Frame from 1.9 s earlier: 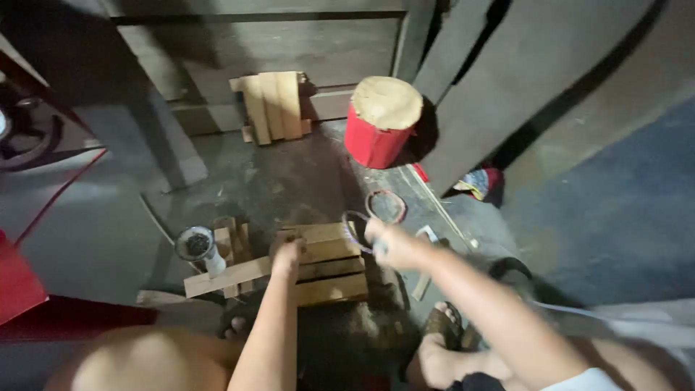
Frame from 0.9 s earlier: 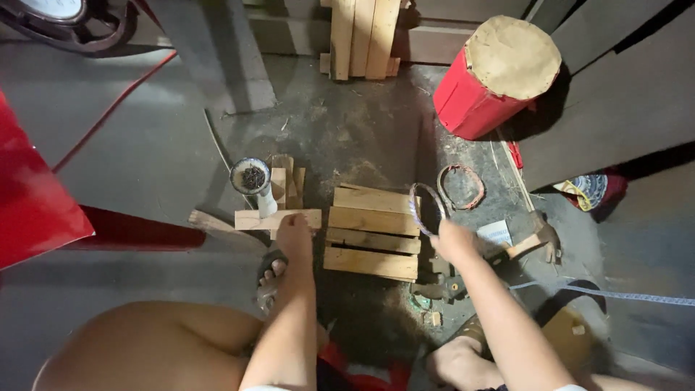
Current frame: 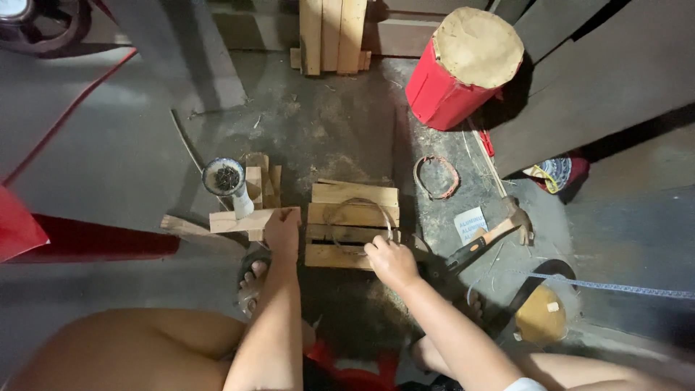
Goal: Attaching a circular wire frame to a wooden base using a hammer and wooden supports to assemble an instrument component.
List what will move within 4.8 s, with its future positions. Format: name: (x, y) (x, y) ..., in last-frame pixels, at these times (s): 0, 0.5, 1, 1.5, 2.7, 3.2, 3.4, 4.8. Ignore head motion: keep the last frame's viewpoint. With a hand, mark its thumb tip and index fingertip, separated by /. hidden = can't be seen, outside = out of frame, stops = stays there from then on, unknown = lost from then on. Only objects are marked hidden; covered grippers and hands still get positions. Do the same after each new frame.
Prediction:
purple-and-white wrapped hoop: (358, 226) (363, 204) (364, 205) (374, 202) (409, 177) (392, 192) (390, 193) (375, 190)
flat wooden slat: (255, 219) (257, 220) (258, 221) (258, 207) (362, 233) (366, 238) (370, 242) (370, 242)
left hand: (293, 212)/(295, 215) (306, 214)/(306, 212) (281, 220)/(280, 225) (281, 211)/(278, 213) (355, 252)/(353, 252) (357, 242)/(358, 248) (368, 229)/(359, 229) (371, 202)/(370, 199)
right hand: (370, 255)/(373, 252) (385, 211)/(384, 200) (385, 211)/(382, 199) (397, 205)/(394, 193) (435, 187)/(433, 174) (414, 199)/(408, 185) (412, 198)/(406, 186) (400, 196)/(394, 184)

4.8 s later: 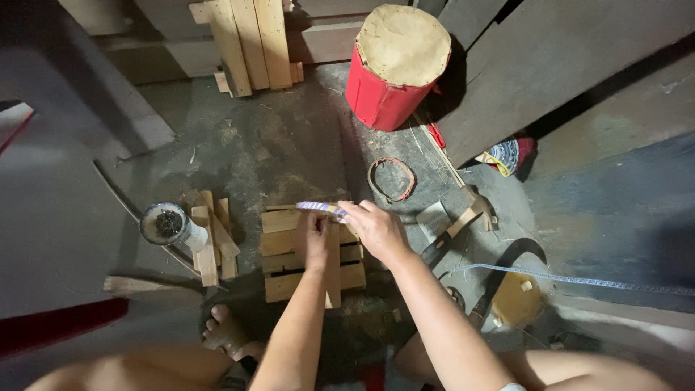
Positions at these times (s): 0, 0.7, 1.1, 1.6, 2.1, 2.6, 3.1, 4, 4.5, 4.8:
claw hammer: (453, 230) (453, 230) (453, 230) (453, 230) (449, 238) (475, 217) (382, 271) (364, 257) stops
left hand: (327, 220)/(326, 218) (319, 217)/(329, 212) (330, 215)/(337, 215) (324, 220)/(333, 216) (328, 220)/(339, 226) (331, 218)/(334, 225) (328, 221)/(336, 217) (343, 216)/(347, 219) (342, 217)/(343, 221) (340, 221)/(343, 229)
right hand: (345, 217)/(337, 205) (349, 217)/(332, 206) (355, 215)/(340, 206) (392, 204)/(400, 184) (421, 255)/(453, 249) (447, 245)/(465, 247) (375, 280)/(381, 273) (360, 259)/(368, 261) stops

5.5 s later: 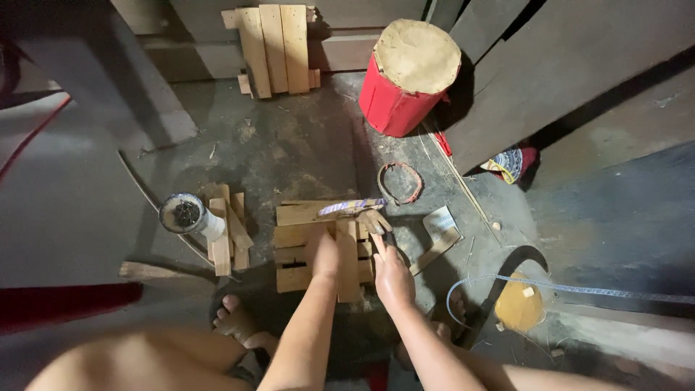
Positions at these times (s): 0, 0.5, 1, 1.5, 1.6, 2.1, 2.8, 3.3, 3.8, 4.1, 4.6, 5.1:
purple-and-white wrapped hoop: (351, 207) (357, 206) (355, 204) (355, 207) (356, 211) (352, 207) (355, 210) (359, 210) (354, 207) (318, 210) (295, 226) (288, 232)
flat wooden slat: (347, 258) (360, 254) (359, 255) (360, 256) (360, 258) (358, 255) (361, 252) (364, 254) (357, 241) (339, 231) (327, 231) (327, 236)
claw hammer: (382, 250) (384, 248) (383, 244) (378, 246) (381, 247) (382, 243) (403, 258) (444, 279) stops
left hand: (343, 240)/(336, 242) (341, 215)/(323, 210) (343, 212)/(329, 208) (337, 216)/(332, 216) (339, 220)/(331, 220) (338, 212)/(330, 217) (339, 215)/(331, 215) (312, 224)/(309, 223) (291, 227)/(290, 224) (273, 227)/(277, 227) (289, 233)/(283, 229) (282, 230)/(277, 232)
right hand: (375, 256)/(384, 259) (374, 256)/(385, 259) (374, 251)/(384, 253) (374, 253)/(383, 256) (375, 253)/(385, 257) (376, 254)/(387, 257) (406, 259)/(415, 260) (440, 286)/(448, 281) (354, 274)/(372, 243) (366, 253)/(362, 230) (347, 228)/(348, 205) (400, 224)/(393, 210)

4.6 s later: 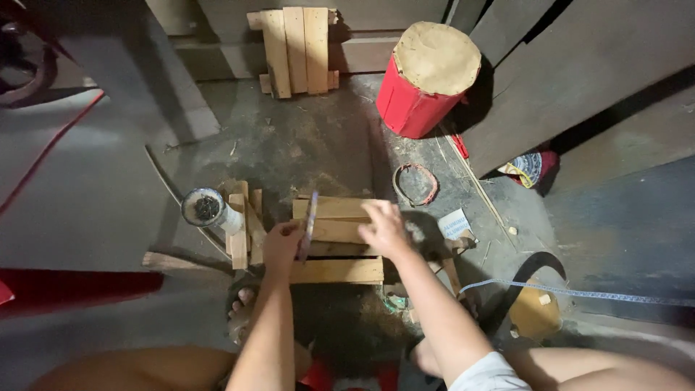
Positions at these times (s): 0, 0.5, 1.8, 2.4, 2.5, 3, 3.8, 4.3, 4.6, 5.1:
purple-and-white wrapped hoop: (308, 226) (301, 231) (310, 233) (309, 234) (307, 231) (311, 183) stops
flat wooden slat: (340, 231) (339, 236) (342, 237) (343, 237) (342, 237) (333, 220) (325, 220) stops
red-and-tan wrapped hoop: (415, 185) (411, 184) (384, 235) (369, 238) (370, 239) (357, 239) (364, 224) (358, 212) (356, 214) (364, 215)
left hand: (303, 232)/(296, 228) (296, 229)/(290, 231) (265, 248)/(271, 256) (292, 233)/(296, 242) (295, 232)/(294, 239) (274, 204)/(287, 209) (189, 223)/(189, 219) (198, 223)/(192, 224) (201, 216)/(199, 208) (193, 209)/(193, 211)
right hand: (359, 228)/(361, 206) (411, 226)/(405, 212) (393, 245)/(396, 257) (394, 229)/(390, 230) (394, 231)/(389, 231) (380, 242)/(377, 246) (386, 226)/(382, 234) (379, 227)/(372, 231) (375, 231)/(368, 234) (381, 230)/(375, 234)

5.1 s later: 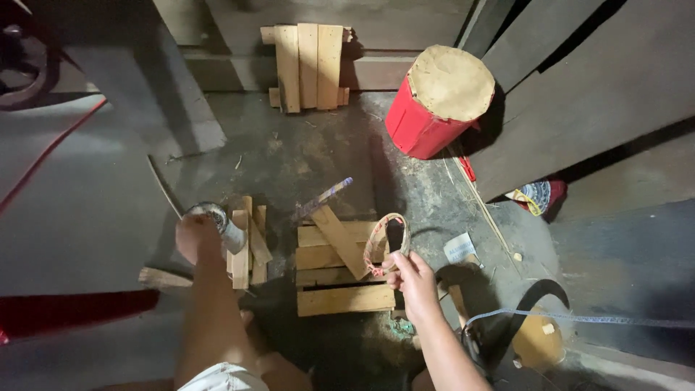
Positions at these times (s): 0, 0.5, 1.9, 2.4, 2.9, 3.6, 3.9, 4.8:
purple-and-white wrapped hoop: (325, 198) (325, 198) (325, 198) (351, 180) (353, 186) (353, 186) (353, 186) (359, 187)
red-and-tan wrapped hoop: (387, 244) (383, 252) (382, 260) (368, 253) (353, 252) (346, 260) stops
left hand: (203, 221)/(203, 223) (251, 224)/(249, 221) (347, 258)/(338, 257) (334, 260)/(328, 257) (332, 274)/(331, 269) (345, 274)/(344, 271) (348, 274)/(349, 270) (347, 264)/(343, 271)
right hand: (399, 256)/(392, 259) (397, 259)/(395, 252) (400, 259)/(387, 242) (384, 261)/(383, 247) (362, 260)/(355, 248) (349, 265)/(344, 252) (352, 265)/(343, 251) (356, 270)/(341, 252)

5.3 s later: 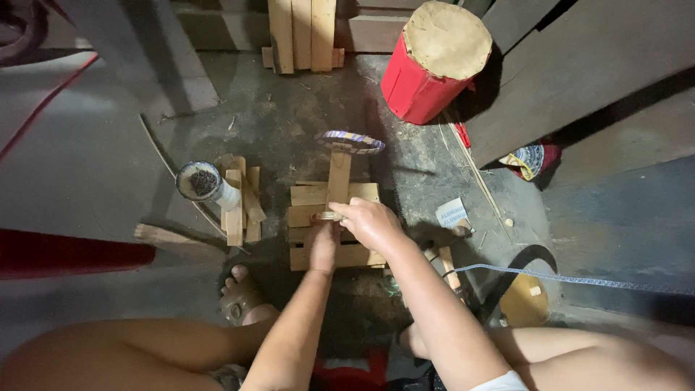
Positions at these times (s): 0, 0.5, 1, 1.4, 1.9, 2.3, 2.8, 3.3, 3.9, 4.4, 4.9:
purple-and-white wrapped hoop: (352, 143) (351, 143) (350, 142) (351, 143) (349, 140) (352, 140) (354, 139) (335, 137) (317, 139) stops
flat wooden slat: (338, 190) (337, 190) (338, 190) (337, 190) (337, 189) (340, 188) (341, 186) (333, 184) (324, 182) stops
red-and-tan wrapped hoop: (336, 216) (335, 219) (337, 213) (335, 215) (336, 218) (341, 218) (342, 211) (342, 215) (342, 208) (334, 206) (334, 200)
right hand: (343, 223)/(331, 207) (343, 226)/(330, 209) (355, 225)/(345, 203) (355, 226)/(342, 205) (354, 228)/(345, 207) (357, 230)/(351, 206) (353, 241)/(354, 238) (354, 231)/(355, 227) (433, 272)/(454, 255) (394, 239)/(403, 223) (443, 262)/(452, 253)

